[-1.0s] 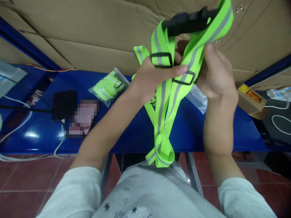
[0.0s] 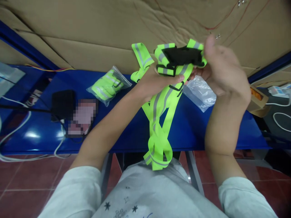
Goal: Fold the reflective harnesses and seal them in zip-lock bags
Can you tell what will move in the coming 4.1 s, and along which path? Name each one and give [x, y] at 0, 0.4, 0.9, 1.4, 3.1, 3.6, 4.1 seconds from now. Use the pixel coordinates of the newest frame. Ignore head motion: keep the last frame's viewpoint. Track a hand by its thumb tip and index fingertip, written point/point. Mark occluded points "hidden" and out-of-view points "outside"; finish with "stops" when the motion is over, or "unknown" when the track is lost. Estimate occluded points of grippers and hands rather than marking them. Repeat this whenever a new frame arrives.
neon green reflective harness: [167, 94] [176, 91] [177, 77] [167, 92] [166, 78] [166, 64] [139, 49]
left hand: [187, 80]/[185, 66] [196, 77]/[199, 78] [195, 79]/[198, 80] [175, 20]/[195, 67] [169, 9]/[199, 57] [165, 59]/[176, 58] [113, 12]/outside
right hand: [206, 26]/[187, 60] [198, 37]/[200, 38] [196, 34]/[205, 25] [187, 59]/[175, 48] [186, 58]/[179, 41] [201, 35]/[186, 28] [141, 85]/[146, 82]

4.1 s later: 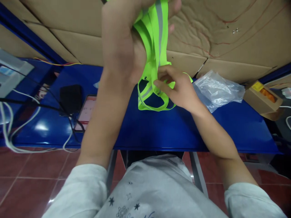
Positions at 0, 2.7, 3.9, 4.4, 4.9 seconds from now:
neon green reflective harness: [155, 42] [129, 55] [138, 65] [127, 57] [144, 54]
right hand: [153, 82]/[157, 79] [173, 105]/[169, 103] [167, 108]/[170, 94] [183, 95]/[178, 102] [180, 99]/[175, 91]

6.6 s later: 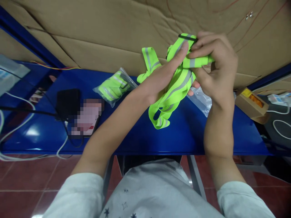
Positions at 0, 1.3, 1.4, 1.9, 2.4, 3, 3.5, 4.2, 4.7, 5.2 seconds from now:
neon green reflective harness: [178, 79] [178, 77] [176, 78] [185, 73] [191, 61] [173, 73] [162, 88] [160, 94] [162, 98] [167, 105]
clear zip-lock bag: [202, 100] [202, 100] [202, 100] [202, 100] [202, 100] [202, 100] [202, 100] [196, 73] [185, 84] [179, 83]
left hand: [200, 29]/[204, 73] [193, 43]/[204, 73] [193, 40]/[202, 74] [195, 86]/[197, 81] [193, 75]/[194, 72] [176, 56]/[186, 54] [171, 95]/[170, 85] [164, 104]/[165, 91] [168, 109]/[165, 96] unknown
right hand: [193, 64]/[189, 60] [197, 65]/[182, 39] [194, 73]/[180, 41] [193, 72]/[187, 63] [188, 62]/[197, 39] [171, 88]/[167, 51] [184, 94]/[178, 92] [189, 97]/[185, 91] [177, 104]/[176, 99] [180, 103]/[179, 102]

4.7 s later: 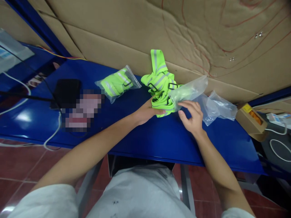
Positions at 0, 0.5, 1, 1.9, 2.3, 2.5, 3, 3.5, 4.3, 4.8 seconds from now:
neon green reflective harness: [164, 101] [168, 109] [173, 118] [170, 115] [168, 112] [169, 112] [170, 118] [176, 136] [175, 120] [170, 112]
clear zip-lock bag: [190, 91] [184, 89] [179, 95] [191, 106] [190, 108] [197, 107] [215, 109] [213, 115] [217, 101] [185, 78]
right hand: [178, 110]/[178, 104] [182, 110]/[181, 108] [190, 105]/[189, 105] [196, 103]/[200, 95] [195, 100]/[194, 97] [223, 98]/[209, 89] [224, 121]/[199, 87] [222, 138]/[198, 96] [201, 137]/[190, 104] [184, 111]/[190, 103]

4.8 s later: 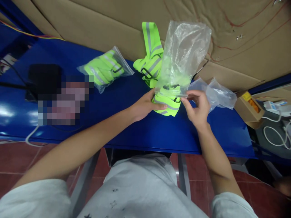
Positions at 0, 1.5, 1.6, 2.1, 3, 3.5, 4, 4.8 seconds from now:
neon green reflective harness: [167, 101] [166, 97] [168, 95] [167, 91] [165, 91] [167, 93] [166, 88] [178, 114]
clear zip-lock bag: [184, 58] [188, 62] [192, 64] [192, 64] [172, 66] [171, 75] [167, 77] [176, 117]
left hand: [169, 109]/[168, 92] [169, 105]/[166, 83] [168, 104]/[167, 85] [166, 102]/[161, 85] [163, 91]/[155, 90] [166, 94]/[159, 96] [164, 95]/[158, 94] [174, 124]/[179, 104]
right hand: [182, 100]/[189, 91] [172, 105]/[174, 97] [171, 105]/[172, 99] [174, 103]/[171, 100] [177, 100]/[176, 97] [168, 106]/[175, 94] [163, 110]/[172, 91] [179, 113]/[185, 102]

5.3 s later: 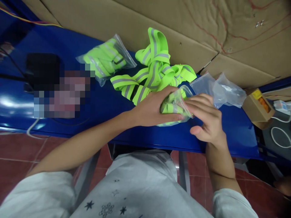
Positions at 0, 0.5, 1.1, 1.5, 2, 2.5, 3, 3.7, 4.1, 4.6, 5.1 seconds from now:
neon green reflective harness: [173, 108] [167, 109] [168, 111] [165, 112] [164, 111] [163, 112] [163, 114] [163, 117] [163, 120] stops
clear zip-lock bag: [176, 107] [171, 103] [170, 105] [167, 107] [166, 107] [165, 108] [164, 109] [164, 113] [165, 115] stops
left hand: [184, 118]/[181, 96] [181, 100]/[183, 92] [179, 92]/[179, 93] [181, 102]/[176, 95] [177, 91]/[178, 93] [172, 83]/[173, 93] [173, 85]/[176, 95] [179, 92]/[178, 100] [179, 96]/[179, 98] [176, 93]/[178, 96] [179, 105]/[179, 98]
right hand: [186, 131]/[176, 108] [186, 111]/[189, 96] [188, 106]/[189, 107] [189, 103]/[189, 103] [186, 103]/[190, 107] [190, 101]/[192, 104] [186, 102]/[187, 104] [180, 104]/[184, 106] [179, 105]/[183, 107] [178, 102]/[179, 103] [178, 101]/[180, 104]

